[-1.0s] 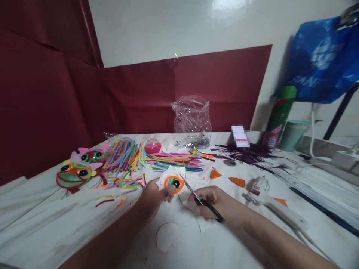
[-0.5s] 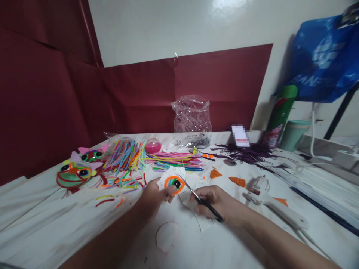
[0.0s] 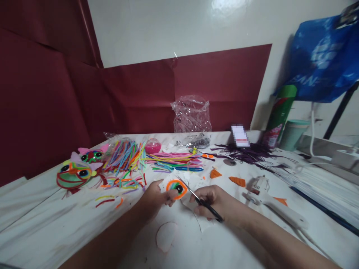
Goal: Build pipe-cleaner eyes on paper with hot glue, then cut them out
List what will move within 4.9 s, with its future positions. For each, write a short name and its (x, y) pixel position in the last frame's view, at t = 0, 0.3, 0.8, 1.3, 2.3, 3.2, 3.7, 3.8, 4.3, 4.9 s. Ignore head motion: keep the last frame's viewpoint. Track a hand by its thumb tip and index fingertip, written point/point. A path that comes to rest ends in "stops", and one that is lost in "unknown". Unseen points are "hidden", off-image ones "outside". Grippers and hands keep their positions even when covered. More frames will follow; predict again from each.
orange pipe-cleaner eye on white paper: (177, 188) (177, 189) (176, 189) (177, 190) (175, 190) (175, 192) (177, 193) stops
right hand: (193, 212)/(193, 208) (194, 213)/(195, 210) (196, 212)/(196, 210) (196, 214)/(197, 212) (195, 215)/(197, 214) (200, 215)/(201, 213) (194, 215)/(194, 213) (195, 215)/(194, 213) (198, 218)/(198, 217) (197, 218)/(198, 218)

